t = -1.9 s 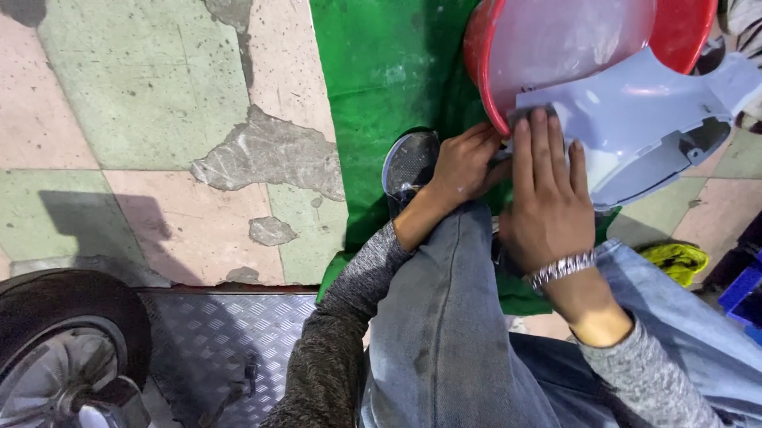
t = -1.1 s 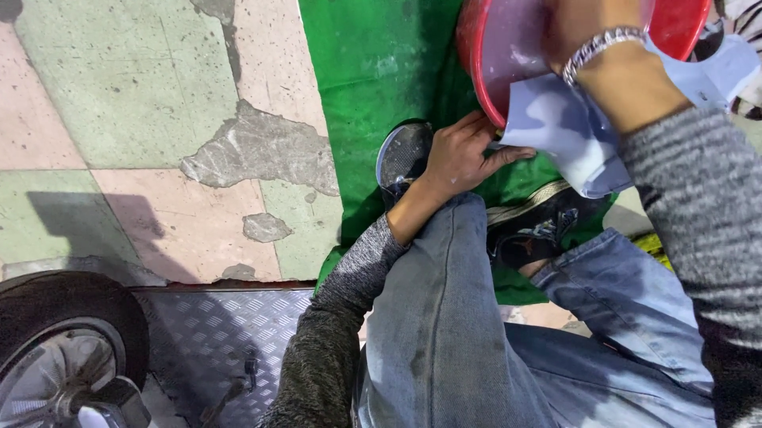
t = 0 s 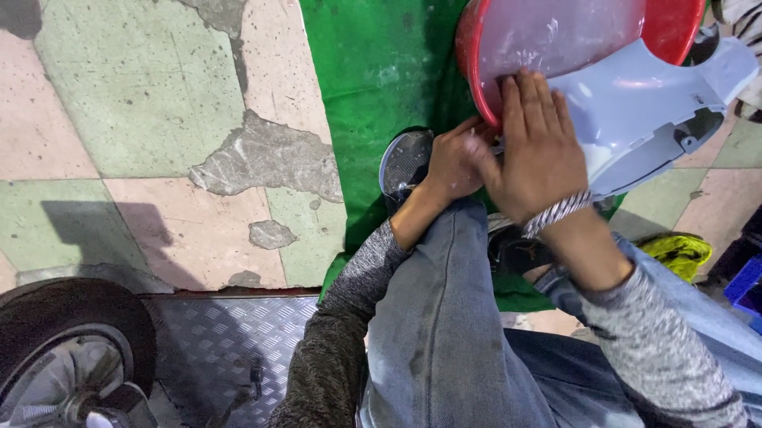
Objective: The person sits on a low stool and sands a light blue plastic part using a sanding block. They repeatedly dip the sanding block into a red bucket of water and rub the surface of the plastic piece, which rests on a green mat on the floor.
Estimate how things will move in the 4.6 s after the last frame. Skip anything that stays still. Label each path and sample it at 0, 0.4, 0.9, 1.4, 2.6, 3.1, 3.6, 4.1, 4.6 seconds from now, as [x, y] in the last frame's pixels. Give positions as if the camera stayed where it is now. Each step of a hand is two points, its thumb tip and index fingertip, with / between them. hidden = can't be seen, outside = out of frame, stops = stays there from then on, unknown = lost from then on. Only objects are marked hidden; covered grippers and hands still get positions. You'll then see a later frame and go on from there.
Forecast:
light blue plastic fairing part: [637, 109] [635, 108] [632, 106] [632, 108] [636, 108] [634, 106] [659, 122] [697, 117] [688, 94]
dark gray sanding block: [520, 86] [525, 82] [530, 85] [538, 92] [564, 92] [556, 92] [567, 113] [558, 144] [565, 137]
left hand: [488, 159]/[501, 136] [490, 152]/[481, 150] [472, 135]/[487, 116] [494, 120]/[535, 75] [533, 155]/[512, 46] [507, 150]/[528, 123] [546, 157]/[573, 134] [518, 202]/[582, 154] [603, 196]/[573, 124]
right hand: [468, 142]/[508, 79] [468, 124]/[512, 70] [468, 141]/[519, 77] [486, 149]/[523, 84] [512, 175]/[554, 87] [510, 182]/[548, 88] [573, 192]/[610, 71] [554, 176]/[609, 66] [549, 144]/[581, 65]

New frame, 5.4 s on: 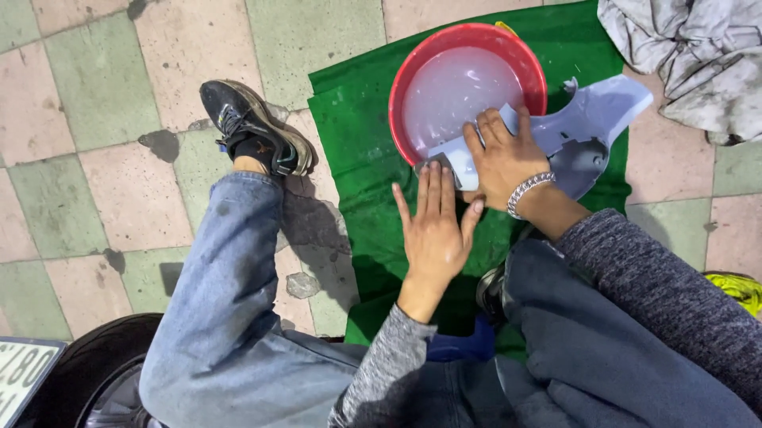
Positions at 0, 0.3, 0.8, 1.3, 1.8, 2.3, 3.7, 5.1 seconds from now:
left hand: [483, 204]/[447, 169] [475, 202]/[449, 169] [475, 193]/[455, 165] [483, 206]/[449, 170] [474, 168]/[437, 143] [480, 195]/[442, 167] [472, 170]/[439, 147] [476, 196]/[447, 165]

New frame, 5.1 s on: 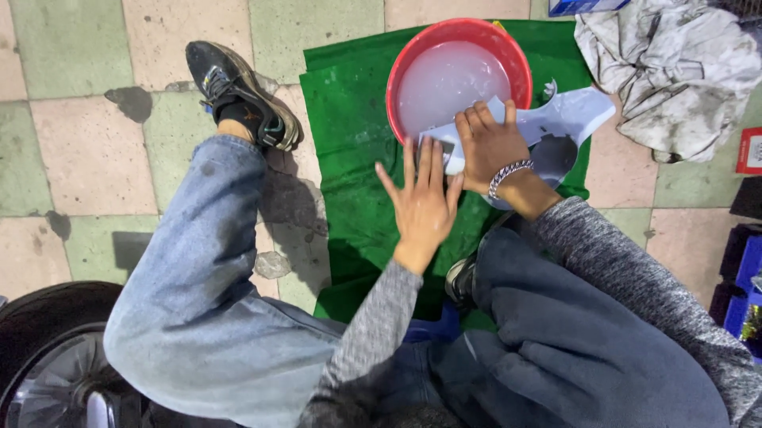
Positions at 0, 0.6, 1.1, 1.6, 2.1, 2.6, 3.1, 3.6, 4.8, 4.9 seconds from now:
left hand: [462, 174]/[438, 143] [458, 178]/[443, 144] [455, 191]/[445, 156] [452, 163]/[431, 130] [458, 157]/[434, 126] [453, 165]/[433, 132] [464, 174]/[438, 144] [467, 179]/[442, 147] [460, 178]/[439, 145] [460, 172]/[439, 140]

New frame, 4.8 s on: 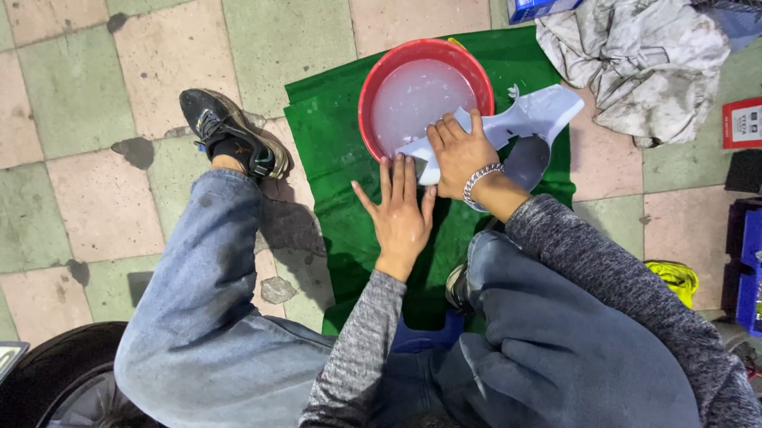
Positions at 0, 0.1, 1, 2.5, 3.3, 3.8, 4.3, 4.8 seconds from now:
dark gray sanding block: [411, 168] [410, 166] [403, 155] [413, 157] [411, 151] [407, 167] [401, 162] [411, 152]
left hand: [433, 189]/[410, 160] [434, 183]/[410, 155] [427, 168]/[402, 142] [421, 185]/[415, 152] [447, 170]/[414, 144] [443, 198]/[405, 166] [431, 184]/[402, 157] [448, 178]/[415, 147]
right hand: [437, 180]/[432, 127] [435, 179]/[431, 126] [431, 186]/[433, 127] [427, 191]/[432, 128] [440, 173]/[432, 129] [424, 190]/[433, 125] [432, 182]/[432, 128] [446, 176]/[432, 128]

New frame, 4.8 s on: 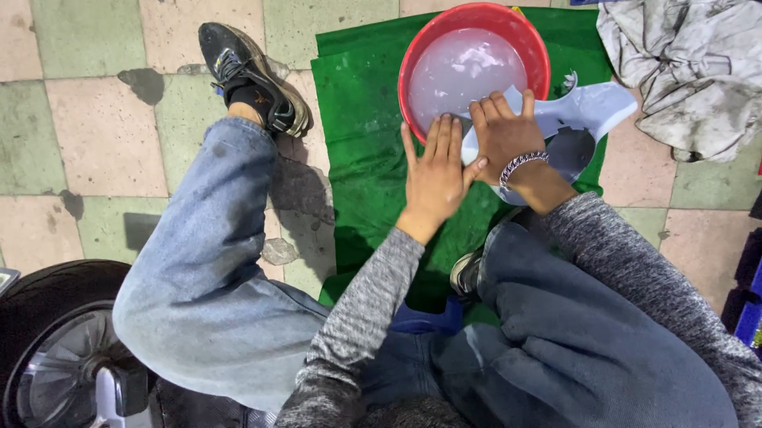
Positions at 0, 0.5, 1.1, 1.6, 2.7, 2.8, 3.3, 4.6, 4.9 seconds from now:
dark gray sanding block: [452, 126] [454, 121] [449, 137] [450, 133] [449, 128] [452, 143] [450, 143] [446, 136] [449, 145]
left hand: [487, 159]/[457, 121] [484, 143]/[460, 113] [479, 170]/[448, 136] [481, 160]/[451, 130] [481, 154]/[453, 122] [483, 183]/[452, 145] [478, 181]/[449, 141] [473, 161]/[451, 129] [464, 179]/[451, 146]
right hand: [480, 157]/[475, 103] [478, 149]/[476, 105] [474, 157]/[474, 105] [473, 158]/[475, 103] [474, 152]/[474, 104] [462, 163]/[474, 105] [458, 166]/[474, 104] [472, 154]/[474, 103] [460, 168]/[474, 106]

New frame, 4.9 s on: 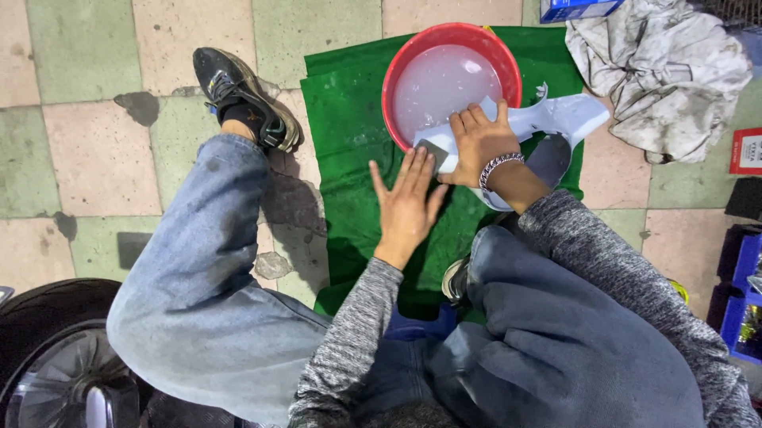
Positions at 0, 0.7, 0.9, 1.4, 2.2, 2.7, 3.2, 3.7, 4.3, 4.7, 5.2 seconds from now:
light blue plastic fairing part: [522, 122] [524, 127] [528, 129] [531, 130] [525, 126] [524, 128] [526, 127] [526, 131] [507, 132] [512, 136] [502, 131]
dark gray sanding block: [431, 155] [405, 150] [395, 137] [420, 94] [436, 158] [446, 159] [426, 152] [439, 163] [442, 151] [437, 149] [463, 145]
left hand: [446, 186]/[433, 155] [396, 154]/[397, 148] [388, 139]/[390, 132] [418, 95]/[424, 94] [432, 183]/[439, 167] [448, 212]/[457, 163] [430, 199]/[429, 148] [437, 177]/[421, 153] [456, 160]/[431, 163] [450, 173]/[430, 162] [431, 187]/[430, 138]
right hand: [443, 177]/[454, 118] [443, 179]/[458, 118] [447, 181]/[461, 119] [456, 183]/[460, 115] [445, 176]/[456, 112] [453, 164]/[456, 114] [445, 177]/[456, 114] [447, 181]/[455, 115] [475, 218]/[471, 153] [401, 202]/[422, 148] [424, 181]/[447, 148]

